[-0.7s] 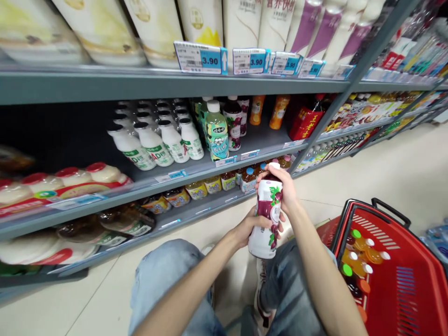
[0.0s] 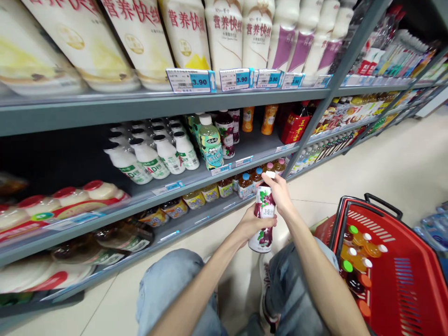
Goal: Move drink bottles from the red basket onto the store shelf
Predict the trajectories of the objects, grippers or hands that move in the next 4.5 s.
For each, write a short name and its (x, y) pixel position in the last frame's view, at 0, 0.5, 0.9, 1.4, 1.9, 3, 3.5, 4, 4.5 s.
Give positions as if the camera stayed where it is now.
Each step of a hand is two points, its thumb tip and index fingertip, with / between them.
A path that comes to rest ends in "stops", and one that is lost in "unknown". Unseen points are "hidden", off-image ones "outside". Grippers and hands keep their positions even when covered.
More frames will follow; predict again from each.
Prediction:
grape juice bottle with white cap: (264, 214) (265, 206) (263, 209) (266, 220) (271, 212) (275, 153) (253, 131) (241, 131) (239, 131)
left hand: (280, 223)/(272, 210) (273, 218)/(267, 203) (272, 220)/(265, 205) (275, 231)/(280, 227) (285, 228)/(282, 211) (260, 201)/(259, 183) (255, 238)/(258, 225) (249, 237)/(256, 218) (252, 237)/(257, 219)
right hand: (261, 173)/(263, 179) (263, 179)/(265, 180) (261, 179)/(261, 179) (263, 176)/(263, 179) (273, 171)/(274, 179) (258, 161)/(278, 148) (243, 140)/(257, 125) (233, 134)/(243, 126) (233, 134)/(240, 127)

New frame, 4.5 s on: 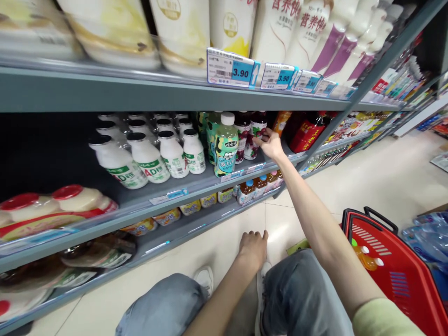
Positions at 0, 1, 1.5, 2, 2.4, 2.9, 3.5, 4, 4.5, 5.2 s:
grape juice bottle with white cap: hidden (350, 260) (350, 260) (364, 260) (406, 246) (306, 207) (294, 224) (295, 217) (298, 219) (304, 222)
left hand: (265, 255)/(268, 233) (260, 249)/(258, 236) (261, 245)/(255, 235) unknown
right hand: (250, 138)/(256, 131) (377, 295)/(389, 311) (347, 254)/(351, 253) (360, 253)/(361, 255) (409, 232)/(413, 226) (340, 179)/(335, 178) (304, 182)/(292, 190) (306, 176)/(291, 185) (310, 177)/(296, 187) (315, 177)/(301, 186)

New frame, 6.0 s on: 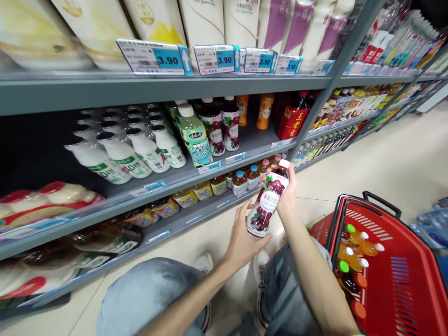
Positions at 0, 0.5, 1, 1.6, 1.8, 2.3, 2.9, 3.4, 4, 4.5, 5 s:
grape juice bottle with white cap: (270, 199) (262, 196) (267, 196) (265, 196) (265, 196) (265, 196) (266, 196) (262, 198) (262, 192) (264, 195) (265, 195)
left hand: (269, 234)/(252, 198) (266, 227)/(249, 214) (262, 221)/(259, 219) (253, 219)/(258, 217) (253, 219)/(257, 217) (255, 217)/(257, 216) (251, 214)/(258, 214) (242, 214)/(265, 231) (247, 206)/(250, 209) (241, 215)/(250, 204) (245, 219)/(257, 220)
right hand: (289, 163)/(275, 168) (287, 161)/(274, 167) (287, 159)/(276, 163) (286, 158)/(275, 162) (285, 159)/(275, 163) (286, 159)/(276, 163) (286, 158)/(276, 162) (283, 159)/(272, 163) (285, 156)/(273, 158) (300, 159)/(277, 157) (303, 159)/(283, 154)

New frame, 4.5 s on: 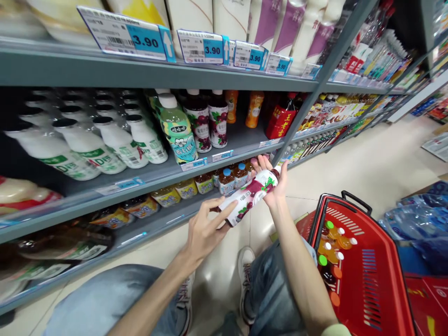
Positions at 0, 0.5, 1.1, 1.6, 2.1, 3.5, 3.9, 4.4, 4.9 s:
grape juice bottle with white cap: (251, 194) (253, 194) (241, 182) (251, 136) (210, 131) (207, 128) stops
left hand: (227, 215)/(237, 204) (230, 219)/(243, 219) (237, 204)/(220, 186) (226, 191)/(208, 172) (225, 198)/(219, 182) (241, 200)/(238, 187) (237, 200)/(235, 186) (242, 201)/(234, 187) (249, 205)/(243, 192)
right hand: (287, 160)/(265, 157) (290, 160)/(271, 154) (242, 182)/(249, 173) (227, 150)/(243, 144) (201, 150)/(210, 130) (197, 145)/(211, 131) (206, 149)/(214, 130) (358, 214)/(360, 214) (322, 230)/(324, 224)

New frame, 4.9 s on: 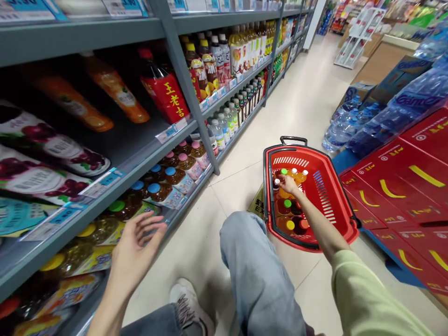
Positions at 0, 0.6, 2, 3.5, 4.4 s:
grape juice bottle with white cap: (279, 186) (282, 182) (124, 237) (160, 208) (167, 204)
left hand: (167, 226)/(153, 215) (150, 235)/(140, 221) (146, 271)/(168, 246) (178, 246)/(168, 231) (188, 238)/(178, 227)
right hand: (277, 183)/(277, 178) (280, 178)/(288, 168) (141, 171)/(124, 183) (165, 166)/(141, 175) (165, 165)/(144, 175)

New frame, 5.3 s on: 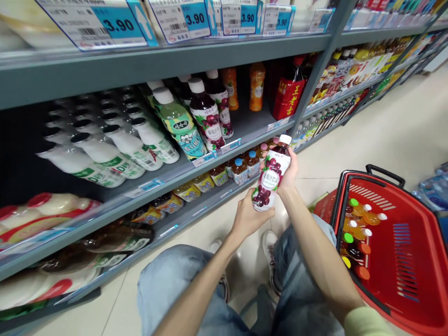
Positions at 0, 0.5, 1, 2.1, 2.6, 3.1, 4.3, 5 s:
grape juice bottle with white cap: (271, 175) (270, 174) (271, 174) (283, 183) (274, 180) (273, 180) (281, 185) (281, 181)
left hand: (273, 209)/(265, 197) (270, 207)/(260, 192) (273, 207)/(264, 195) (285, 214)/(282, 203) (278, 211)/(269, 196) (278, 210)/(268, 197) (277, 213)/(281, 215) (284, 210)/(278, 198)
right hand: (289, 147)/(273, 149) (287, 148)/(272, 149) (288, 147)/(272, 148) (296, 146)/(286, 148) (287, 146)/(278, 149) (287, 147)/(278, 149) (290, 146)/(281, 146) (292, 145)/(286, 146)

